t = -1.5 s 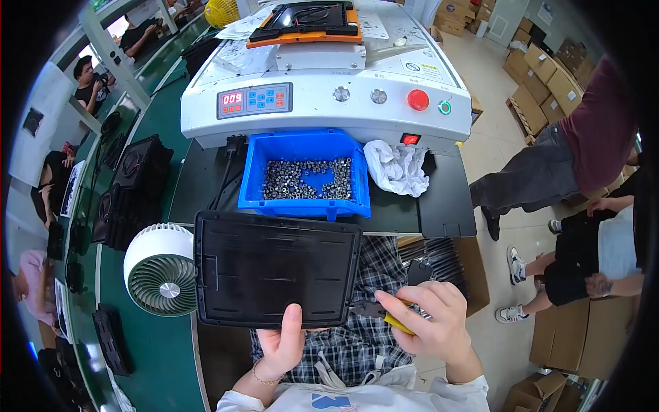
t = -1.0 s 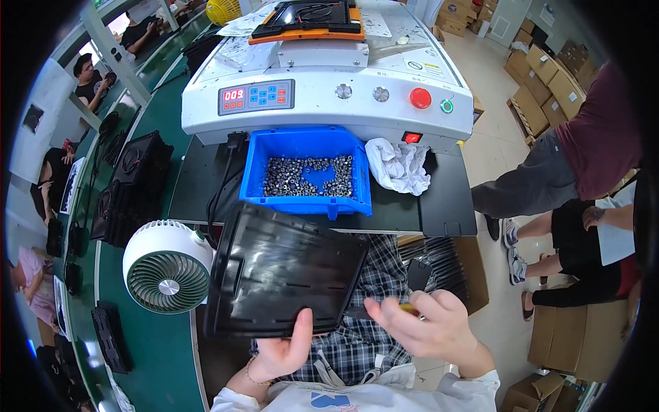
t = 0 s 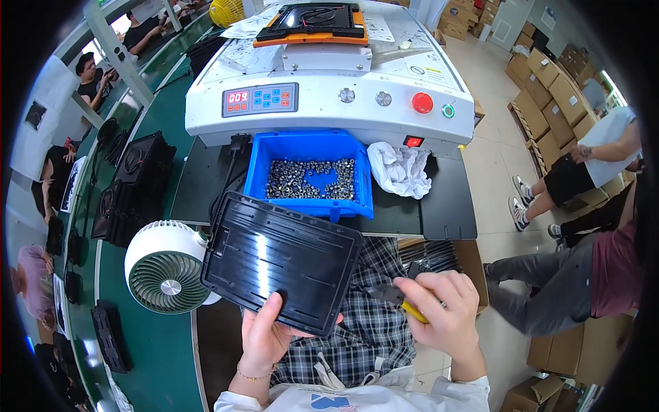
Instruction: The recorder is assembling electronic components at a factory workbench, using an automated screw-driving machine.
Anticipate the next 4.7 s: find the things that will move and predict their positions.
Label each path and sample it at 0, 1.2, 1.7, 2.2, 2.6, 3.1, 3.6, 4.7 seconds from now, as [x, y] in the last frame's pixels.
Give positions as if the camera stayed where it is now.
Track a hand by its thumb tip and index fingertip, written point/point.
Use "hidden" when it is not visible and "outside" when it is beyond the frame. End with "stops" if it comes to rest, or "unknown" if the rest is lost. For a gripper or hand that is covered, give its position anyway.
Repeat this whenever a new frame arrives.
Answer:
black plastic panel: [280, 264] [247, 242] [272, 256] [285, 256] [270, 244] [324, 256] [430, 234] [404, 205]
yellow-handled cutting pliers: [403, 302] [356, 320] [360, 306] [376, 304] [384, 303] [399, 279] [481, 262] [471, 211]
left hand: [269, 294]/[287, 267] [304, 310]/[278, 281] [311, 316]/[307, 296] [271, 318]/[301, 287] [266, 302]/[275, 274] [321, 318]/[310, 285] [241, 344]/[255, 353] [247, 407]/[244, 406]
right hand: [415, 302]/[404, 282] [372, 324]/[361, 288] [379, 309]/[356, 290] [390, 299]/[374, 279] [398, 300]/[382, 279] [372, 311]/[384, 283] [459, 276]/[473, 249] [446, 226]/[459, 214]

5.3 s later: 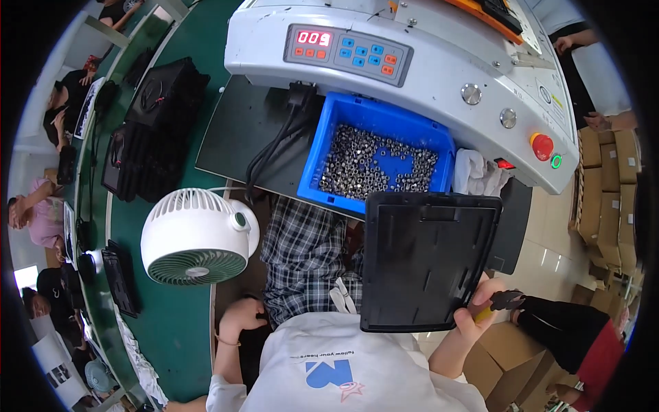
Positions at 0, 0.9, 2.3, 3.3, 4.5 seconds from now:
black plastic panel: [426, 263] [315, 240] [287, 271] [324, 297] [277, 300]
yellow-handled cutting pliers: [489, 307] [433, 291] [424, 348] [443, 298] [372, 313]
left hand: [264, 323]/[262, 312] [368, 325]/[381, 263] [299, 336]/[309, 286] [296, 361]/[312, 291] [320, 317]/[306, 296]
right hand: [450, 313]/[476, 299] [398, 313]/[419, 271] [425, 326]/[383, 333] [397, 315]/[422, 294] [381, 320]/[374, 288]

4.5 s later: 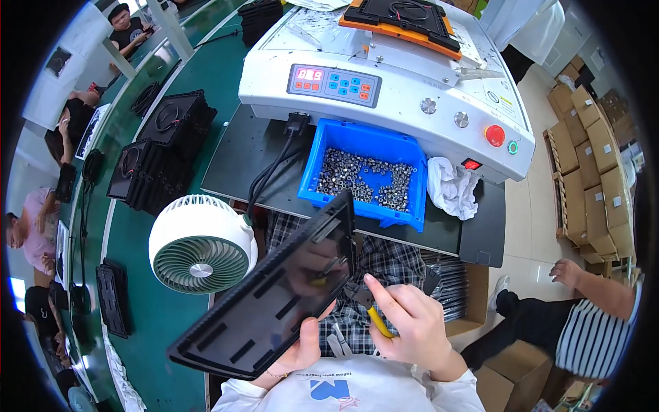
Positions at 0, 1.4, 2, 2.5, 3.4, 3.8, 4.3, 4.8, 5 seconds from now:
black plastic panel: [280, 294] [310, 279] [272, 247] [285, 266] [280, 252] [316, 269] [269, 233] [281, 264] [286, 251]
yellow-handled cutting pliers: [372, 309] [443, 289] [385, 319] [382, 311] [416, 314] [442, 292] [387, 326] [377, 324] [377, 308]
left hand: [322, 314]/[308, 282] [319, 343]/[291, 299] [309, 313]/[313, 291] [328, 316]/[326, 307] [283, 311]/[286, 267] [306, 340]/[312, 292] [316, 326]/[282, 288] [319, 332]/[324, 309] [324, 326]/[326, 311]
right hand: [381, 319]/[371, 280] [413, 314]/[423, 281] [393, 317]/[380, 291] [411, 309]/[382, 294] [427, 307]/[417, 289] [400, 308]/[420, 295] [384, 323]/[381, 294] [382, 323]/[370, 293] [404, 310]/[377, 293]

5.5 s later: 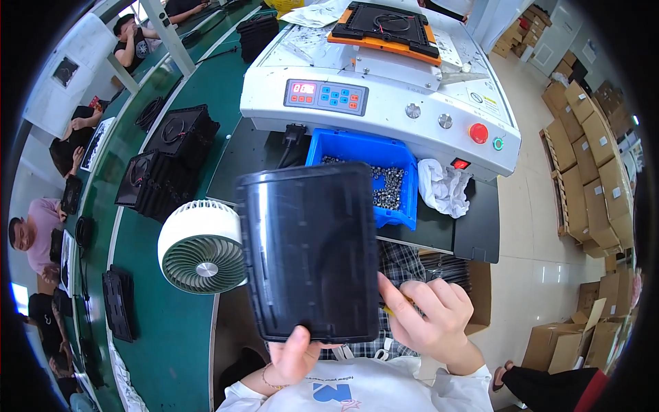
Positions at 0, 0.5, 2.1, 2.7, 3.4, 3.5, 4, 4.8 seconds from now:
black plastic panel: [311, 253] [279, 243] [296, 252] [298, 249] [341, 264] [341, 261] [351, 280] [361, 297]
yellow-handled cutting pliers: [391, 307] [405, 309] [400, 306] [416, 304] [424, 285] [424, 286] [426, 302] [421, 299]
left hand: [300, 329]/[289, 285] [283, 316]/[266, 279] [289, 317]/[297, 276] [305, 311]/[301, 270] [343, 338]/[313, 283] [331, 344]/[304, 282] [292, 295]/[291, 274] [315, 327]/[315, 305]
right hand: [408, 302]/[384, 278] [400, 309]/[394, 272] [421, 306]/[402, 287] [416, 299]/[415, 285] [388, 295]/[410, 282] [388, 296]/[410, 283] [389, 310]/[412, 298] [390, 301]/[408, 293]

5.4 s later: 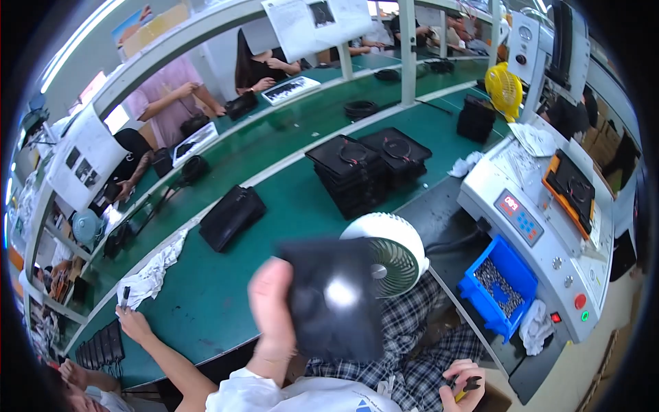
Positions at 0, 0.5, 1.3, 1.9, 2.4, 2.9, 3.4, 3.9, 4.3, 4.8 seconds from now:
black plastic panel: [329, 299] [226, 215] hidden hidden hidden hidden [284, 231] stops
yellow-handled cutting pliers: [464, 388] [460, 383] outside outside outside outside [517, 390] [471, 379] [469, 374] [472, 365]
black plastic panel: hidden hidden outside [526, 382] [522, 409] [488, 335] [485, 331] [454, 300] [443, 306] [446, 317]
left hand: [281, 272]/[293, 269] [200, 223]/[187, 224] [254, 233]/[209, 227] [435, 355]/[440, 348] outside/[510, 403] [456, 350]/[469, 357] [451, 376]/[472, 349] [445, 345]/[457, 323] [440, 349]/[452, 327] [443, 349]/[455, 330]
right hand: [438, 385]/[457, 378] [436, 382]/[454, 372] [518, 399]/[516, 406] [519, 404]/outside outside [512, 397]/[524, 407] [498, 378]/[513, 385] [461, 383]/[488, 366] [459, 381]/[487, 358] [477, 385]/[484, 357]

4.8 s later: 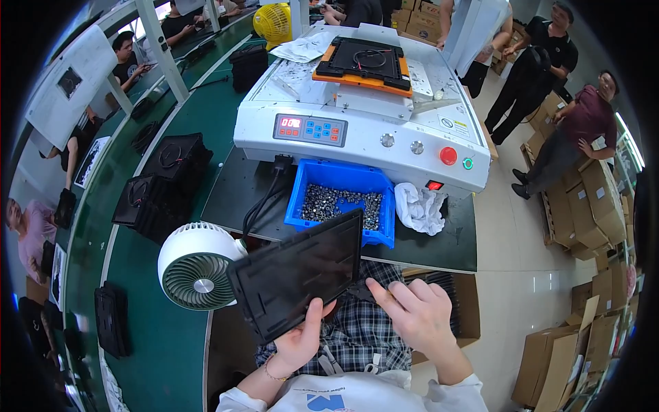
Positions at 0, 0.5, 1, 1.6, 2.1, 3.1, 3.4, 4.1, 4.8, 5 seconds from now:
yellow-handled cutting pliers: [373, 295] [395, 307] [401, 304] [381, 298] [398, 294] [378, 303] [385, 301] [376, 316] [397, 308] [413, 309]
black plastic panel: [301, 276] [301, 274] [289, 266] [247, 266] [254, 262] [259, 257] [282, 262] [272, 257] [287, 269] [302, 260]
left hand: [321, 307]/[314, 284] [314, 310]/[301, 283] [296, 305]/[278, 275] [253, 317]/[277, 277] [264, 303]/[301, 272] [310, 312]/[266, 276] [318, 325]/[291, 266] [323, 321]/[292, 273] [331, 324]/[328, 310] [337, 330]/[336, 318]
right hand: [398, 306]/[375, 281] [409, 292]/[376, 298] [423, 292]/[388, 292] [389, 300]/[378, 273] [394, 297]/[396, 274] [382, 307]/[375, 276] [395, 301]/[382, 275] [391, 313]/[373, 291] [414, 291]/[372, 294] [427, 289]/[377, 299]

